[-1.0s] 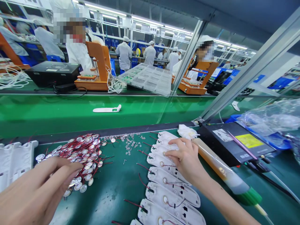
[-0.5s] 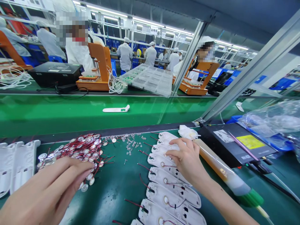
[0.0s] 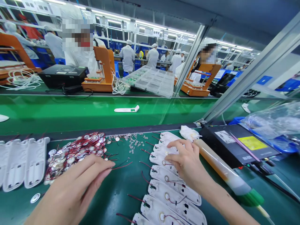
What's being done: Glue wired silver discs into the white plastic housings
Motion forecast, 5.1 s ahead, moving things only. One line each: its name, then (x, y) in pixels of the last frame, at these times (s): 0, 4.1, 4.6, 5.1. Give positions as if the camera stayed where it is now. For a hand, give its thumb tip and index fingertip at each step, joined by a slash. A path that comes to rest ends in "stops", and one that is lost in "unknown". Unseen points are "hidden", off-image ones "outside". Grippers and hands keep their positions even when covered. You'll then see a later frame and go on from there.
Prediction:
right hand: (172, 156)/(165, 162) (180, 137)/(179, 140) (177, 137)/(175, 138) (177, 136)/(172, 139)

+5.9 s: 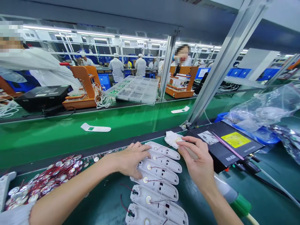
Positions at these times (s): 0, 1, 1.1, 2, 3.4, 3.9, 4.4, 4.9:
glue syringe with green cap: (219, 183) (210, 173) (213, 178) (219, 185) hidden hidden hidden hidden
bunch of white housings with discs: (157, 166) (146, 119) (148, 118) (191, 116) stops
bunch of white housings with discs: (157, 211) (157, 211) (157, 211) (156, 221) (151, 114) stops
left hand: (139, 179)/(150, 160) (144, 119)/(142, 115) (146, 121)/(144, 114) outside outside/(52, 211) unknown

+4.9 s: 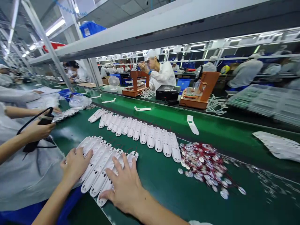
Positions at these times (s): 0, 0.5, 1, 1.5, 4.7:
row of empty white housings: (102, 167) outside hidden hidden outside
left hand: (90, 149)/(84, 148) (130, 183)/(118, 180) outside outside unknown
right hand: (97, 195)/(105, 170) outside unknown

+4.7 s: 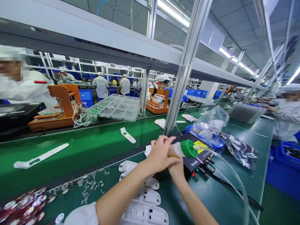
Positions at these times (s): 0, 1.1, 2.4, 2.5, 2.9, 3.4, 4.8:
glue syringe with green cap: (179, 149) (173, 145) (159, 152) (159, 152) (159, 152) (158, 152) (163, 152)
left hand: (173, 155)/(172, 138) (124, 165)/(128, 161) (126, 169)/(129, 162) stops

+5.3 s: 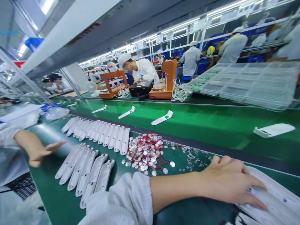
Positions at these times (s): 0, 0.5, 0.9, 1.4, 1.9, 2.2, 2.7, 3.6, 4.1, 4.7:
left hand: (271, 211)/(270, 188) (257, 201)/(266, 189) (256, 199)/(265, 189) (252, 197)/(265, 188) (252, 196)/(265, 189) (252, 196)/(265, 189) (253, 196)/(265, 189) (257, 200)/(266, 188) (251, 215)/(259, 196) (249, 212)/(263, 203)

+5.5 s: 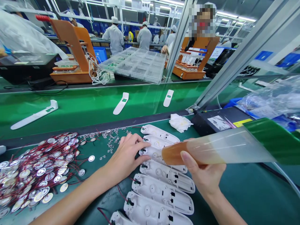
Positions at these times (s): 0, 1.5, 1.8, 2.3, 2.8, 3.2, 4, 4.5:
glue syringe with green cap: (227, 148) (237, 144) (257, 170) (239, 178) (240, 174) (239, 172) (237, 170) (237, 167)
left hand: (146, 156)/(151, 145) (147, 154)/(151, 144) (151, 168)/(156, 155) (152, 174)/(157, 162) stops
right hand: (182, 149)/(188, 149) (206, 139)/(207, 138) (235, 161)/(231, 153) (192, 170)/(193, 158) (191, 167)/(196, 155) (192, 169)/(195, 158) (189, 166)/(195, 155) (191, 164)/(197, 156)

